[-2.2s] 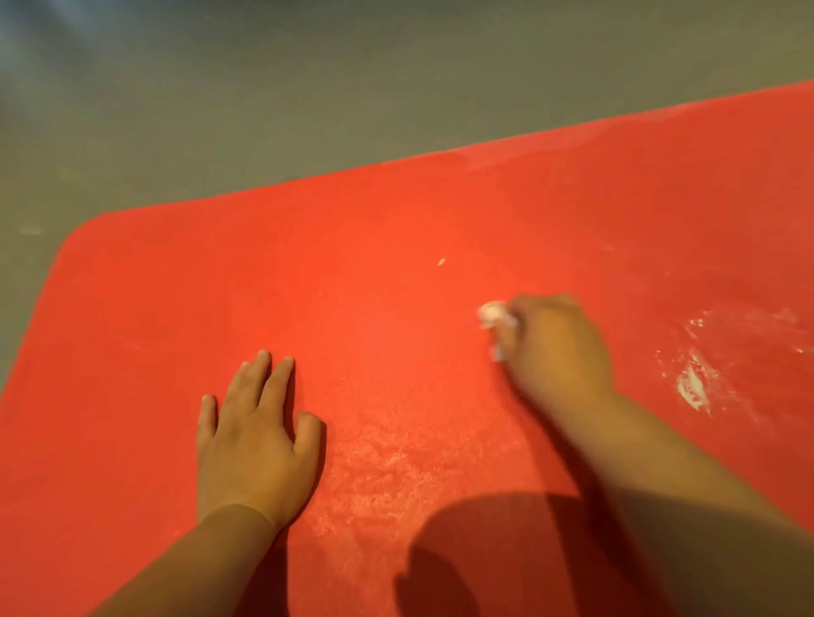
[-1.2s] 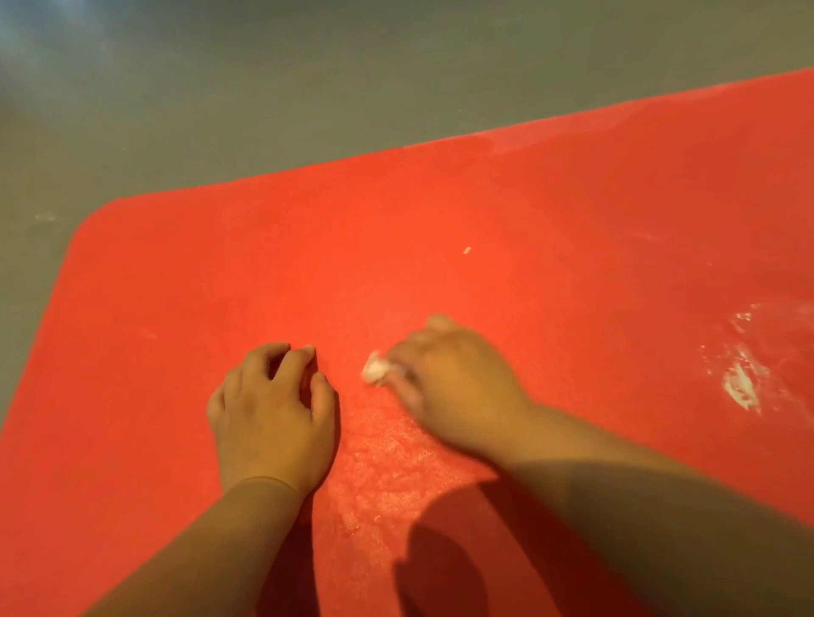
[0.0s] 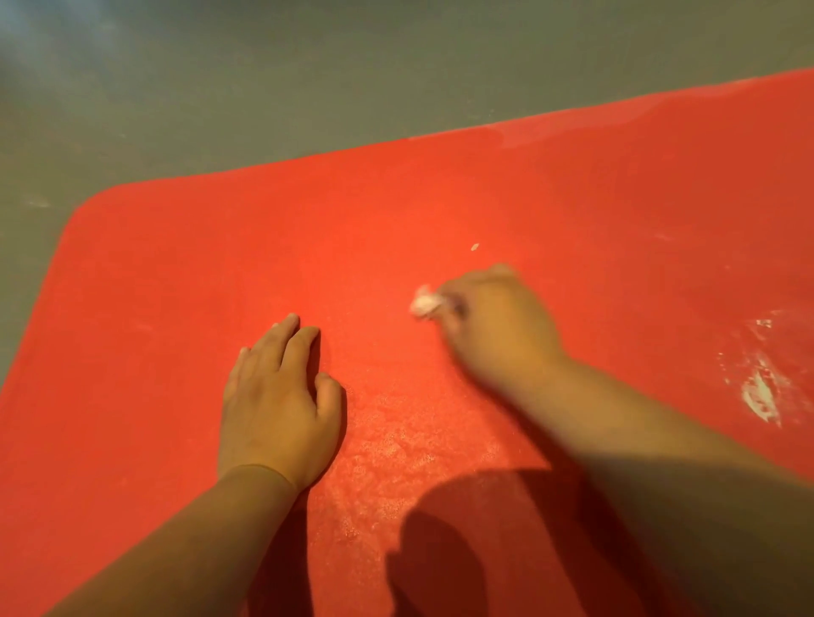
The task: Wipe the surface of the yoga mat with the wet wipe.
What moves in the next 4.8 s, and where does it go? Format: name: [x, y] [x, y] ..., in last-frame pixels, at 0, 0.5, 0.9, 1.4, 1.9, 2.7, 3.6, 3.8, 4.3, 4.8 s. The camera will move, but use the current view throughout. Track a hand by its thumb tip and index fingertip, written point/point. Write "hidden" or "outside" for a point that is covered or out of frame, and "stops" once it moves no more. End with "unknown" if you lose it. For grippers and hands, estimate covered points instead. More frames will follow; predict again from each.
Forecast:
white wet wipe: [427, 303] [348, 344] [447, 258] [481, 231] [477, 223] [415, 277] [432, 245] [342, 319] [357, 306] [344, 285]
left hand: [320, 376]/[311, 329] [321, 377]/[312, 332] [320, 374]/[311, 331] [320, 375]/[312, 329] [318, 374]/[311, 330] [321, 373]/[311, 328] [317, 371]/[313, 328] [314, 365]/[313, 328] [320, 340]/[310, 340] [298, 291]/[295, 265]
right hand: [438, 300]/[429, 292] [364, 340]/[349, 333] [459, 259]/[441, 255] [500, 235]/[488, 229] [493, 225]/[491, 230] [422, 279]/[430, 284] [432, 244]/[433, 236] [347, 324]/[343, 316] [360, 308]/[349, 304] [347, 278]/[342, 279]

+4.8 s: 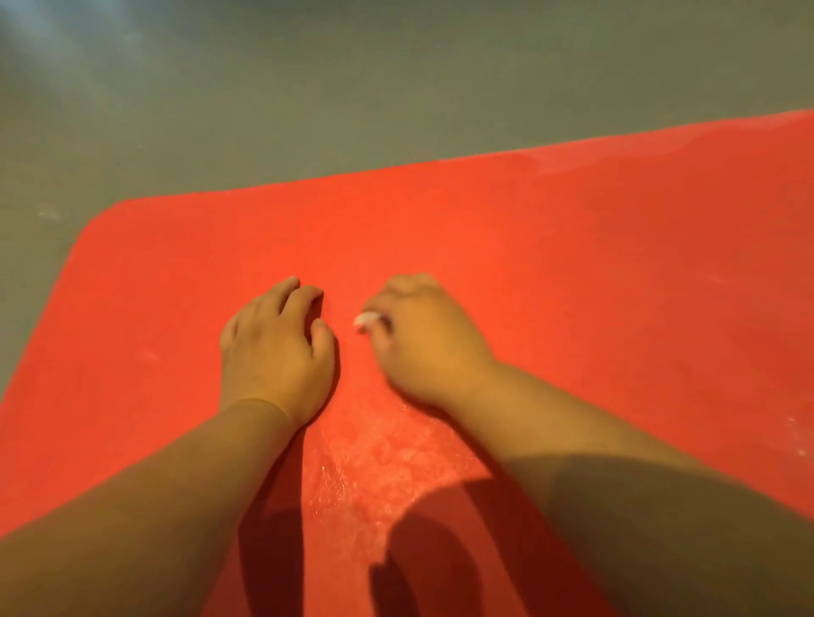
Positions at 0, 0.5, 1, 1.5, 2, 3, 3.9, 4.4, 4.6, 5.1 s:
white wet wipe: [366, 319] [425, 261] [479, 230] [537, 204] [495, 195] [514, 173] [334, 221] [363, 180] [428, 163] [386, 179]
left hand: [316, 324]/[314, 293] [315, 307]/[313, 282] [307, 294]/[311, 282] [306, 278]/[299, 274] [298, 248]/[288, 237] [309, 252]/[307, 239] [313, 247]/[308, 215] stops
right hand: [371, 313]/[365, 312] [434, 255]/[430, 251] [489, 227]/[488, 225] [539, 199]/[547, 204] [498, 192]/[506, 193] [526, 176]/[529, 181] [346, 213]/[337, 216] [376, 171]/[375, 174] [446, 163]/[439, 161] [395, 176]/[390, 175]

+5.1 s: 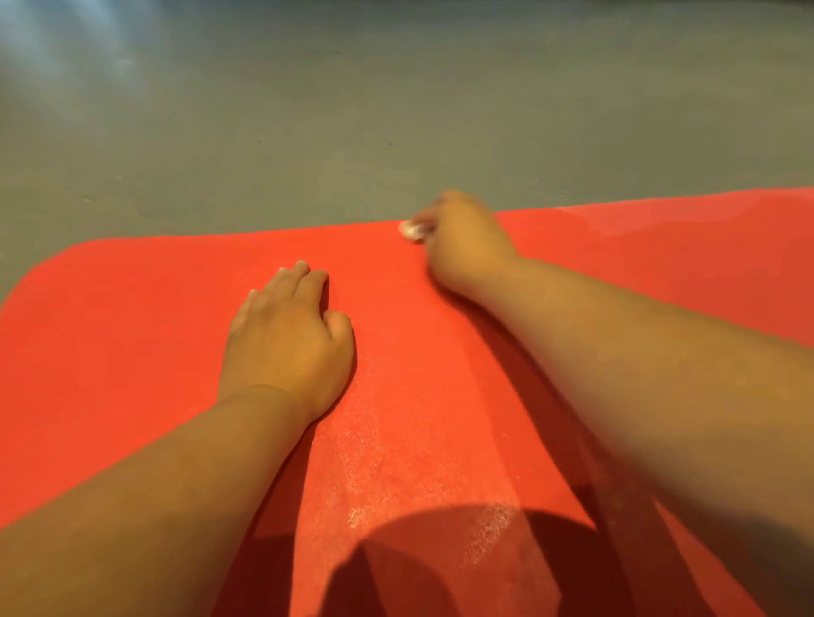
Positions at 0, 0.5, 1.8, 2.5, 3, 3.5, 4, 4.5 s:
white wet wipe: [413, 230] [368, 411] outside outside outside hidden hidden hidden
red yoga mat: [654, 463] [654, 463] [654, 463] [654, 463] [796, 461] outside outside outside
left hand: [328, 308]/[320, 269] [288, 356]/[316, 309] outside outside outside unknown
right hand: [426, 228]/[417, 226] [386, 407]/[354, 408] outside outside unknown

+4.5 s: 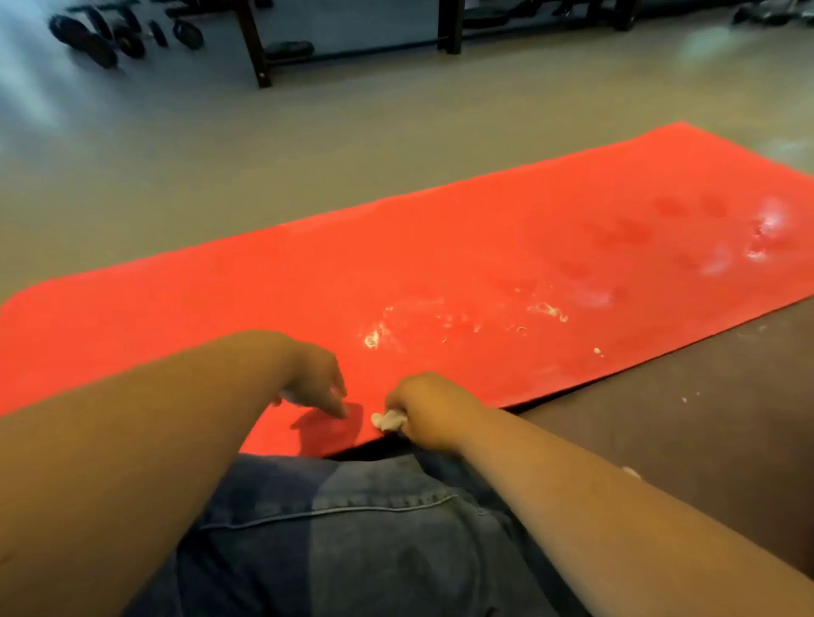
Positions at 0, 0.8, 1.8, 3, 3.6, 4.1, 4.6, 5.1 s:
white wet wipe: [388, 420] [390, 433] [435, 406] [362, 412] [356, 356] [344, 345] [358, 313] [385, 331]
left hand: [338, 419]/[338, 399] [348, 440]/[356, 358] [351, 435]/[361, 352] [344, 420]/[364, 374] [355, 355]/[353, 356] [338, 346]/[342, 348] [360, 325]/[364, 325] [387, 348]/[385, 354]
right hand: [406, 416]/[402, 423] [387, 435]/[391, 428] [436, 413]/[430, 402] [378, 412]/[359, 405] [491, 369]/[480, 360] [490, 372]/[479, 361] stops

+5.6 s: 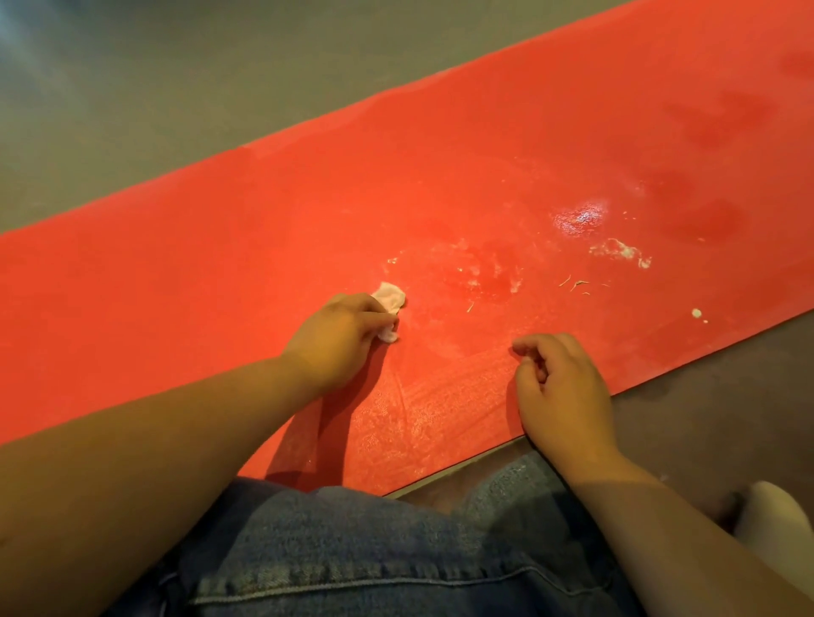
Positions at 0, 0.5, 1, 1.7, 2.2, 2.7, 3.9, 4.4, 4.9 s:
white wet wipe: [388, 304] [377, 289] [382, 290] [392, 352] [422, 290] [371, 280] [414, 266] [392, 266] [371, 269]
left hand: [379, 326]/[393, 312] [366, 293]/[381, 282] [371, 289]/[387, 281] [382, 340]/[389, 343] [336, 301]/[333, 279] [320, 332]/[314, 278] stops
right hand: [531, 359]/[512, 345] [530, 362]/[511, 346] [529, 363]/[510, 348] [522, 366]/[505, 349] [422, 288]/[417, 283] [381, 282]/[371, 279] [425, 270]/[415, 270] [403, 262]/[393, 266] [383, 273]/[369, 281]

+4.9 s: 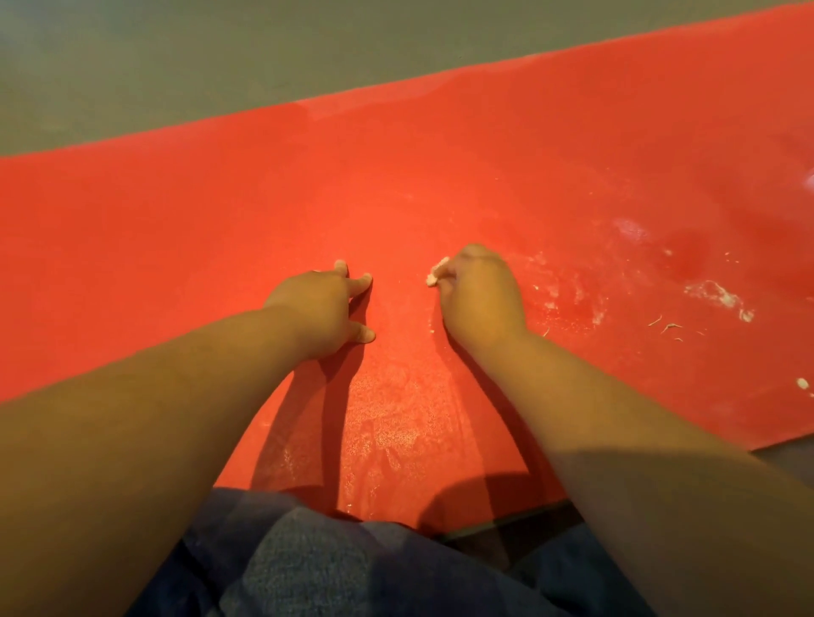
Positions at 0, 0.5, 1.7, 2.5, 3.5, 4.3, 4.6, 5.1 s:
white wet wipe: [438, 271] [413, 281] [472, 264] [426, 328] [426, 311] [439, 400] [643, 342] [677, 370]
left hand: [372, 332]/[370, 267] [373, 333]/[371, 266] [372, 332]/[373, 265] [372, 332]/[373, 263] [371, 333]/[373, 261] [406, 403]/[405, 299] [430, 421]/[428, 299] [425, 419]/[430, 295]
right hand: [451, 278]/[431, 284] [433, 295]/[409, 286] [488, 269]/[479, 267] [439, 325]/[433, 326] [449, 307]/[439, 308] [463, 417]/[442, 410] [667, 367]/[653, 354] [710, 396]/[684, 380]

